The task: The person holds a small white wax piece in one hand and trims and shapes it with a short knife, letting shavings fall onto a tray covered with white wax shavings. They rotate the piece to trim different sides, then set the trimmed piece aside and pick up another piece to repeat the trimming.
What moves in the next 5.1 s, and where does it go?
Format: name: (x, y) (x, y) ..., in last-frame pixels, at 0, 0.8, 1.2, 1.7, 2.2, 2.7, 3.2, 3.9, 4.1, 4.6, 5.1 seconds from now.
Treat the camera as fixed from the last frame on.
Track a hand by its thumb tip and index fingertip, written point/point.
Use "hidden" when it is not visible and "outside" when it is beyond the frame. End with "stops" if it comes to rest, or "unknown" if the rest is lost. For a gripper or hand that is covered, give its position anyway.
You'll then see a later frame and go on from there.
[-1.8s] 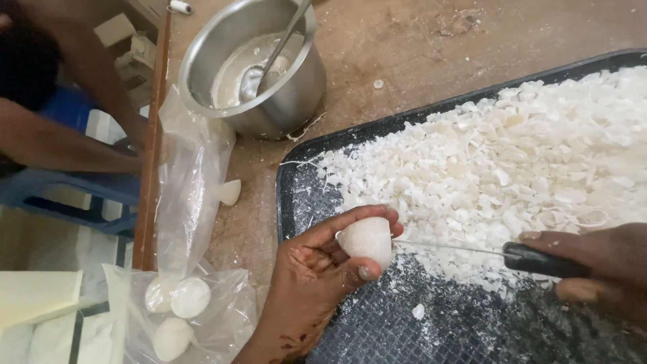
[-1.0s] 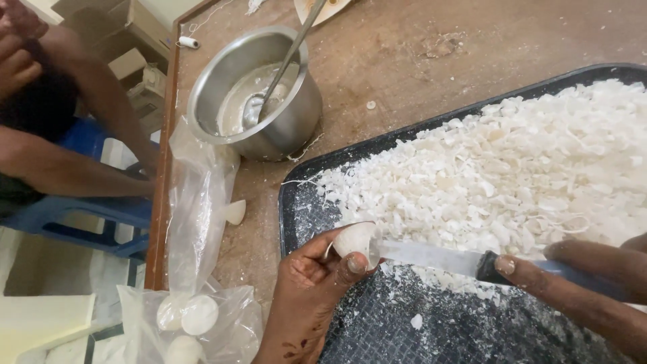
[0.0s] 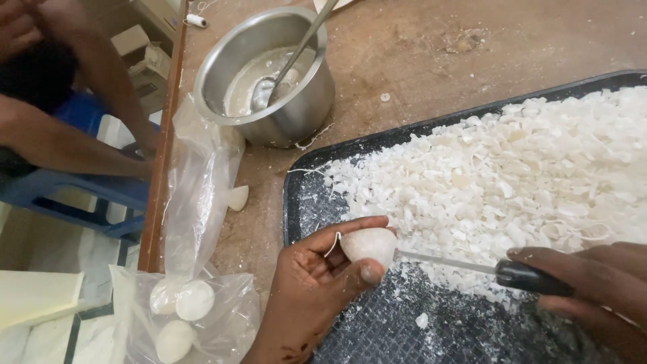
white cone-shaped wax candle with wick: (370, 248) (367, 283) (366, 286) (362, 281) (355, 281) (370, 295) (357, 280) (373, 295) (368, 303) (369, 276) (381, 275)
black-handled knife: (490, 270) (489, 248) (466, 266) (455, 292) (454, 286) (466, 284) (446, 321) (461, 294) (461, 310) (462, 296) (471, 288)
left hand: (379, 264)/(379, 225) (366, 298)/(351, 271) (354, 279)/(352, 265) (368, 263)/(365, 262) (354, 277)/(358, 249) (362, 263)/(370, 259) (375, 252)/(367, 259) (375, 292)/(376, 274) (375, 290)/(378, 279) (394, 277)/(382, 249) (363, 281)/(395, 238)
right hand: (538, 302)/(519, 254) (597, 272)/(548, 257) (530, 314)/(501, 264) (504, 304)/(488, 301) (503, 330)/(477, 270) (498, 318)/(489, 275) (492, 325)/(486, 352) (506, 336)/(483, 281) (498, 334)/(480, 311) (502, 314)/(497, 317) (506, 305)/(495, 298)

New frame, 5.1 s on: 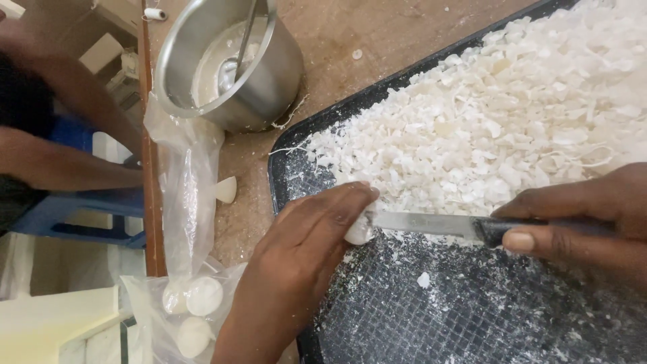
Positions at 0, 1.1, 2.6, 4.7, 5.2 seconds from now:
white cone-shaped wax candle with wick: (360, 229) (323, 205) (349, 221) (339, 288) (337, 286)
black-handled knife: (473, 227) (501, 193) (510, 193) hidden hidden
left hand: (345, 237)/(367, 187) (329, 222)/(324, 177) (356, 242)/(347, 196) (337, 319)/(356, 280) (335, 305)/(354, 267)
right hand: (509, 238)/(500, 233) (544, 217)/(519, 173) (553, 213)/(538, 174) unknown

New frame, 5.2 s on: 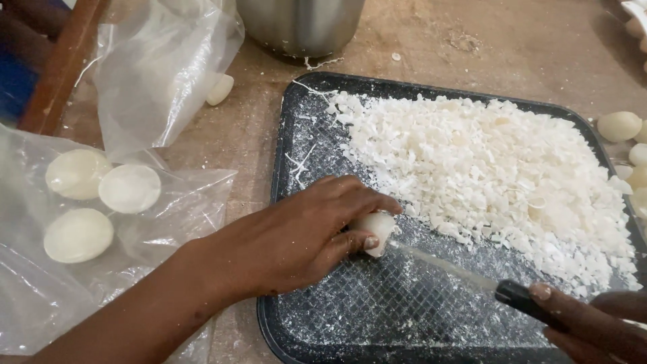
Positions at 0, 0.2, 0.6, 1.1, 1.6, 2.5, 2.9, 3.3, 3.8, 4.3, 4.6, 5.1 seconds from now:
white cone-shaped wax candle with wick: (375, 231) (377, 230) (369, 232) (368, 238) (367, 235) (355, 243) (356, 234) (363, 222) (366, 230) (374, 231) (370, 223) (371, 234)
black-handled knife: hidden (476, 270) (466, 273) (462, 279) (458, 284) (459, 281) (445, 276) (439, 277) (423, 267) (410, 278) (404, 280) (409, 267)
left hand: (374, 244)/(396, 219) (371, 256)/(398, 221) (366, 260)/(388, 220) (361, 266)/(384, 227) (361, 260)/(385, 217) (348, 274)/(377, 228) (359, 252)/(378, 218) (363, 252)/(379, 202) (360, 255)/(387, 206) (368, 249)/(389, 210) (363, 247)/(381, 203) (373, 264)/(387, 216)

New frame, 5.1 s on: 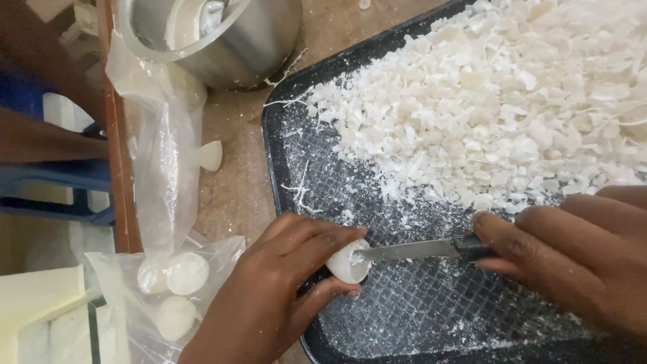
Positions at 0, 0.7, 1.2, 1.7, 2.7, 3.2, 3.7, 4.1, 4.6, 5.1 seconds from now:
white cone-shaped wax candle with wick: (349, 261) (342, 225) (323, 217) (330, 218) (323, 222) (324, 219) (345, 229) (335, 240) (321, 221) (330, 232)
black-handled knife: (449, 247) (446, 234) (472, 187) (465, 214) hidden hidden (487, 212) (489, 218) (500, 218) (489, 211)
left hand: (359, 294)/(364, 231) (358, 250)/(344, 188) (341, 244)/(322, 192) (349, 249)/(334, 180) (323, 246)/(329, 188) (309, 233)/(329, 187) (338, 254)/(350, 206) (328, 251)/(341, 213) (302, 233)/(318, 191) (338, 265)/(330, 205)
right hand: (502, 284)/(476, 232) (494, 268)/(489, 233) (511, 224)/(509, 169) (575, 232)/(506, 221) unknown

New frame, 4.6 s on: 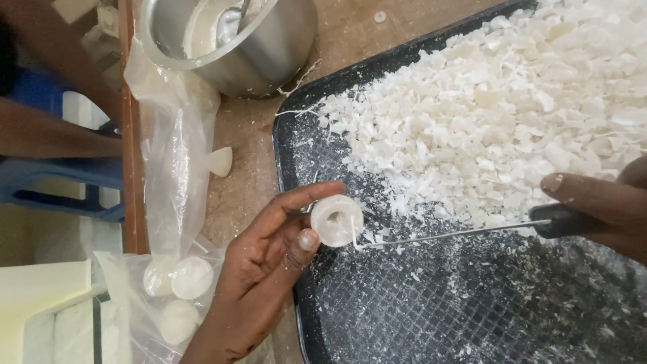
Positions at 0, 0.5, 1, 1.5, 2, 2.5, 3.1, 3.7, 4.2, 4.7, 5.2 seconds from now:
white cone-shaped wax candle with wick: (337, 220) (344, 232) (354, 242) (355, 246) (365, 260) (354, 242) (347, 242) (319, 225) (326, 222) (317, 205) (300, 199)
black-handled knife: (516, 225) (504, 218) (489, 253) (489, 229) (487, 239) (489, 228) (482, 259) (501, 222) (507, 200) (507, 182) (488, 166)
left hand: (318, 232)/(333, 191) (351, 265)/(346, 205) (365, 275)/(357, 221) (361, 273)/(348, 222) (353, 255)/(358, 230) (374, 285)/(341, 195) (352, 270)/(339, 220) (332, 250)/(299, 203) (340, 255)/(319, 196) (335, 234)/(311, 181) (321, 225)/(294, 175)
right hand: (547, 228)/(545, 192) (537, 236)/(532, 187) (526, 265)/(527, 248) (522, 239)/(508, 198) (527, 239)/(512, 202) (513, 258)/(517, 224) (518, 262)/(525, 265) (533, 238)/(530, 201) (553, 225)/(546, 206) (563, 198)/(552, 194) (509, 216)/(510, 209)

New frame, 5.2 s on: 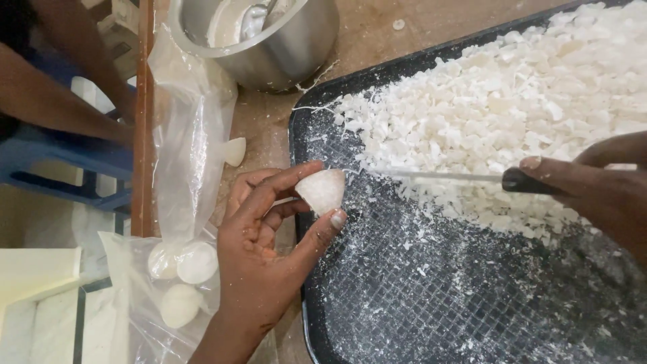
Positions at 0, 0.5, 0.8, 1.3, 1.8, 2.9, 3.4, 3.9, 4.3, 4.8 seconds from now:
white cone-shaped wax candle with wick: (321, 190) (347, 211) (360, 220) (344, 216) (344, 219) (340, 223) (339, 224) (344, 219) (339, 211) (348, 222)
black-handled knife: (493, 179) (511, 168) (511, 197) (533, 205) (553, 203) (535, 204) (519, 223) (534, 188) (538, 204) (532, 204)
left hand: (339, 217)/(318, 167) (357, 239)/(343, 191) (357, 248)/(353, 195) (342, 238)/(349, 187) (346, 246)/(344, 195) (340, 251)/(339, 197) (345, 252)/(337, 205) (355, 246)/(352, 190) (343, 238)/(355, 182) (359, 256)/(366, 184)
right hand: (511, 228)/(512, 222) (585, 204)/(562, 156) (580, 226)/(562, 189) (587, 231)/(578, 193) (626, 214)/(611, 203) (566, 200)/(601, 228) (570, 228)/(566, 213) (587, 213)/(572, 179) (599, 225)/(577, 194) (572, 230)/(556, 191)

